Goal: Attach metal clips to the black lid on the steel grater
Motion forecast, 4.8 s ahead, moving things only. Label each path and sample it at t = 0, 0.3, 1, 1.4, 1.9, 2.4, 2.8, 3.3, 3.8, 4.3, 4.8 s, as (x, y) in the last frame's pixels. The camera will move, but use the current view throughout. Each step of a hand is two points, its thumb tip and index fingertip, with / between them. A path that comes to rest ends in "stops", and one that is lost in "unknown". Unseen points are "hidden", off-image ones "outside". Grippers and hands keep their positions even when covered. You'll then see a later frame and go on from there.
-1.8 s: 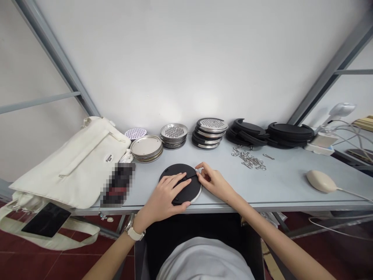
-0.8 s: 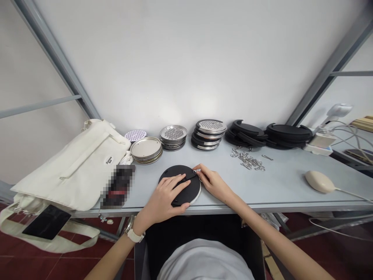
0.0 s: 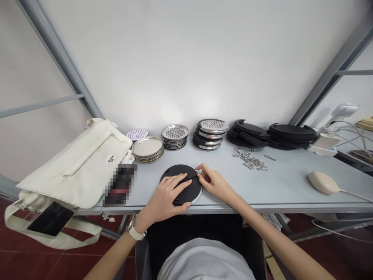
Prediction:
small metal clip: (199, 173) (199, 172) (199, 173) (199, 173) (199, 173) (199, 172) (200, 172) (200, 172) (207, 226) hidden hidden
left hand: (188, 202)/(193, 182) (188, 202)/(193, 182) (188, 202)/(193, 182) (188, 202)/(193, 182) (189, 213)/(193, 182) unknown
right hand: (198, 175)/(196, 173) (198, 175)/(196, 173) (198, 175)/(196, 173) (198, 175)/(196, 173) (198, 175)/(196, 173) (199, 176)/(197, 173) (199, 175)/(196, 172) (200, 174)/(197, 174) (205, 175)/(200, 172) (202, 252)/(203, 261) unknown

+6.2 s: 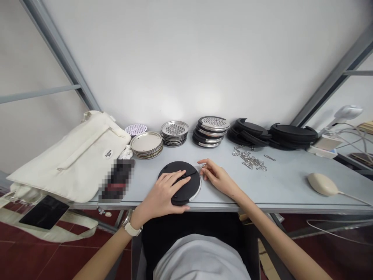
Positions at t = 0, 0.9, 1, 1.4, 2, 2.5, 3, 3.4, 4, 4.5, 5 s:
small metal clip: (203, 166) (200, 168) (201, 168) (199, 168) stops
left hand: (188, 206)/(191, 178) (187, 200)/(191, 179) (186, 196)/(192, 179) (186, 196)/(192, 179) (185, 197)/(191, 179) (186, 197)/(192, 179) (186, 197)/(192, 179) (186, 201)/(192, 179) stops
right hand: (204, 169)/(200, 165) (203, 168)/(199, 170) (203, 169)/(198, 168) (202, 170)/(197, 168) (199, 171)/(193, 168) (199, 171)/(192, 167) (200, 171)/(191, 167) (200, 172)/(191, 167) (199, 168)/(197, 171) (198, 169)/(192, 168) (198, 172)/(193, 168)

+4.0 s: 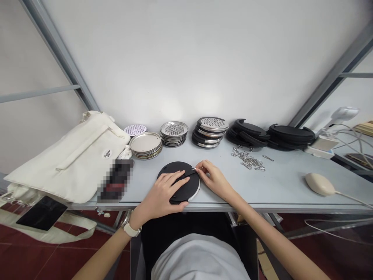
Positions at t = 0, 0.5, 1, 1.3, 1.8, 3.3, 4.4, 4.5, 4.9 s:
left hand: (185, 202)/(191, 179) (185, 201)/(190, 179) (185, 202)/(190, 179) (185, 202)/(191, 179) (185, 202)/(191, 179) (185, 202)/(191, 179) (181, 202)/(192, 181) (179, 202)/(191, 180) (175, 199)/(189, 177)
right hand: (198, 169)/(196, 171) (198, 169)/(192, 168) (197, 172)/(192, 169) (197, 172)/(192, 169) (197, 172)/(192, 169) (197, 172)/(192, 169) (198, 171)/(192, 168) (197, 170)/(192, 167) (196, 170)/(190, 165)

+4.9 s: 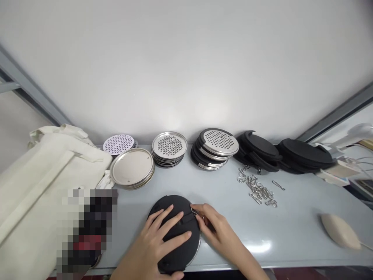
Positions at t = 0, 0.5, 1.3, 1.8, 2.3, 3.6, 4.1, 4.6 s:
small metal clip: (194, 211) (197, 213) stops
left hand: (172, 263)/(192, 233) (174, 263)/(189, 234) (178, 266)/(192, 239) (178, 269)/(193, 245) (176, 268)/(195, 244) (179, 268)/(193, 241) stops
right hand: (200, 218)/(191, 210) (199, 219)/(191, 210) (205, 222)/(197, 221) (205, 222)/(191, 213) stops

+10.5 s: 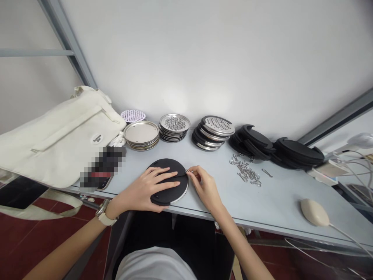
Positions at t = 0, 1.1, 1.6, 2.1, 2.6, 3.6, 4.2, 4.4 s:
right hand: (190, 173)/(188, 174) (192, 173)/(188, 173) (191, 173)/(187, 171) (189, 174)/(185, 171) (190, 175)/(183, 169) (189, 175)/(184, 170) (190, 175)/(185, 172) (190, 174)/(189, 167)

